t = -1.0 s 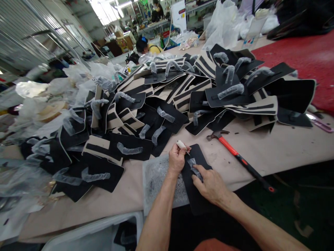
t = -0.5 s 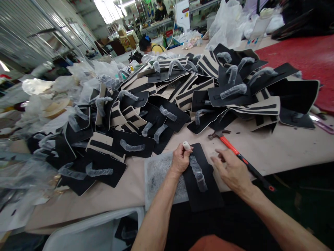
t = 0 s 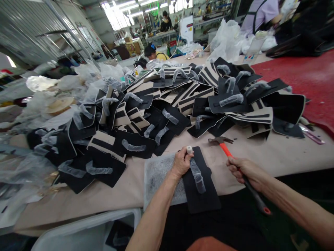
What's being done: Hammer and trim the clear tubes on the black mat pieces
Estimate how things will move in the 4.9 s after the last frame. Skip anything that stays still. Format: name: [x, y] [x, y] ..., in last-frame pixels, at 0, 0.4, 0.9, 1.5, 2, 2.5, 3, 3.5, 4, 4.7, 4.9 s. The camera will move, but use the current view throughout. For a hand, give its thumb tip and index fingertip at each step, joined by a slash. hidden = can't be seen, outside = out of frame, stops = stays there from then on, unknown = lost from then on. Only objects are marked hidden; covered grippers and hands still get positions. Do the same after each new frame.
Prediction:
red and black claw hammer: [236, 167] [223, 152] [230, 153] [233, 160] [233, 160] [233, 160] [233, 160] [233, 160] [233, 160] [236, 167] [237, 147]
white-handled punch tool: [189, 151] [189, 151] [189, 151] [188, 150] [185, 141] [165, 145] [185, 145] [185, 146] [187, 146] [193, 148] [193, 149]
left hand: [191, 154]/[192, 152] [191, 155]/[193, 153] [191, 155]/[192, 153] [193, 154]/[193, 150] [193, 146]/[189, 145] [172, 145]/[169, 144] [189, 145]/[187, 144] [189, 147]/[188, 147] [191, 147]/[191, 147] [196, 152]/[197, 151] [195, 152]/[197, 151]
right hand: [228, 157]/[229, 163] [218, 152]/[227, 158] [222, 154]/[229, 161] [195, 176]/[187, 175] [197, 174]/[188, 174] [198, 165]/[199, 155] [197, 168]/[195, 162] [196, 169]/[194, 162] [196, 169]/[194, 162] [229, 164]/[229, 167] [232, 148]/[232, 156]

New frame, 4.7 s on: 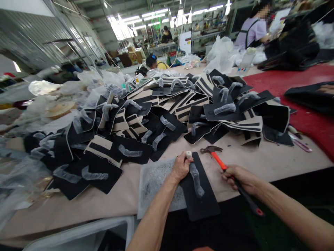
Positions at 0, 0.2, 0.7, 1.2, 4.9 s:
red and black claw hammer: [230, 174] [229, 154] [232, 155] [229, 168] [231, 167]
right hand: [223, 171]/[223, 174] [224, 155]/[225, 163] [223, 155]/[228, 162] [221, 164]/[223, 163] [111, 196]/[104, 191]

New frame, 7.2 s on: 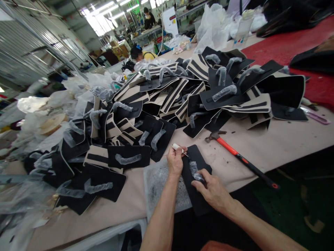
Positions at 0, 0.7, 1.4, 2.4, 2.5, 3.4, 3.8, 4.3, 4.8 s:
red and black claw hammer: [237, 155] [237, 155] [228, 145] [234, 158] stops
white-handled punch tool: [177, 149] [186, 150] [185, 151] [185, 151] [185, 152] [160, 151] [169, 151] [181, 150] [185, 151]
black mat piece with plastic-wrapped handle: [199, 178] [201, 180] [201, 180] [201, 180] [200, 181] [201, 165] [202, 182] stops
left hand: [180, 147]/[180, 147] [191, 152]/[190, 150] [190, 154]/[190, 151] [190, 155]/[190, 152] [190, 155]/[191, 152] [164, 150]/[163, 147] [174, 152]/[174, 149] [185, 151]/[185, 150] [190, 152]/[189, 152]
right hand: [194, 180]/[196, 179] [229, 156]/[231, 149] [217, 147]/[222, 154] [216, 158]/[212, 150] [204, 172]/[192, 165] [201, 158]/[201, 156] [193, 175]/[195, 160] [190, 176]/[193, 164] [191, 178]/[193, 165]

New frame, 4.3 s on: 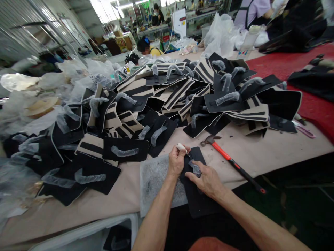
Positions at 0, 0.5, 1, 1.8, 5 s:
red and black claw hammer: [230, 160] [230, 160] [234, 167] [226, 159] [234, 160]
white-handled punch tool: [182, 148] [185, 149] [190, 152] [190, 154] hidden
black mat piece with plastic-wrapped handle: [125, 151] [125, 151] [125, 151] [125, 151] [190, 168]
left hand: [185, 148]/[185, 148] [190, 150]/[189, 150] [194, 156]/[195, 153] [193, 156]/[194, 155] unknown
right hand: [188, 173]/[191, 162] [190, 175]/[191, 163] [225, 161]/[226, 165] [218, 159]/[225, 164] [189, 174]/[190, 164]

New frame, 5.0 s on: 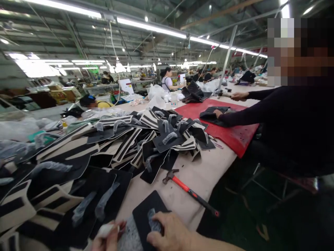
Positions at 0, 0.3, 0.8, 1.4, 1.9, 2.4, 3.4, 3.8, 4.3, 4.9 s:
red and black claw hammer: [188, 190] [188, 190] [188, 190] [188, 190] [193, 196] [173, 191] [195, 194] stops
white-handled punch tool: hidden [132, 204] [140, 201] [144, 199] [148, 202] [150, 205] [149, 203] [155, 205] [150, 205] [108, 218]
black mat piece with plastic-wrapped handle: [155, 224] [165, 239] [167, 236] [167, 234] [167, 238] [167, 238] [167, 238] [167, 237] [166, 241] [164, 217]
right hand: [154, 235]/[154, 219] [156, 245]/[154, 220] [157, 239]/[156, 222] [161, 233]/[158, 217] [187, 198]/[189, 196] [168, 194]/[177, 195] [164, 226]/[155, 224] [159, 228]/[152, 230] [159, 229]/[154, 236] [165, 206]/[161, 194]

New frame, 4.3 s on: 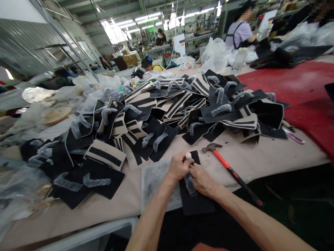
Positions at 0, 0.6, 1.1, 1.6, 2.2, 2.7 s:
red and black claw hammer: [229, 169] [229, 169] [229, 169] [229, 169] [229, 168] [226, 152]
white-handled punch tool: [188, 156] [159, 150] [180, 150] [184, 151] [188, 154] [190, 155]
black mat piece with plastic-wrapped handle: [195, 184] [198, 170] [197, 183] stops
left hand: [191, 160]/[192, 160] [165, 149]/[164, 149] [184, 151]/[183, 150] [187, 151]/[186, 151] [191, 156]/[191, 155] [192, 158]/[193, 156]
right hand: [190, 175]/[185, 176] [199, 163]/[197, 153] [193, 176]/[193, 165] [195, 175]/[192, 169] [224, 165]/[226, 163] [218, 154]/[222, 161]

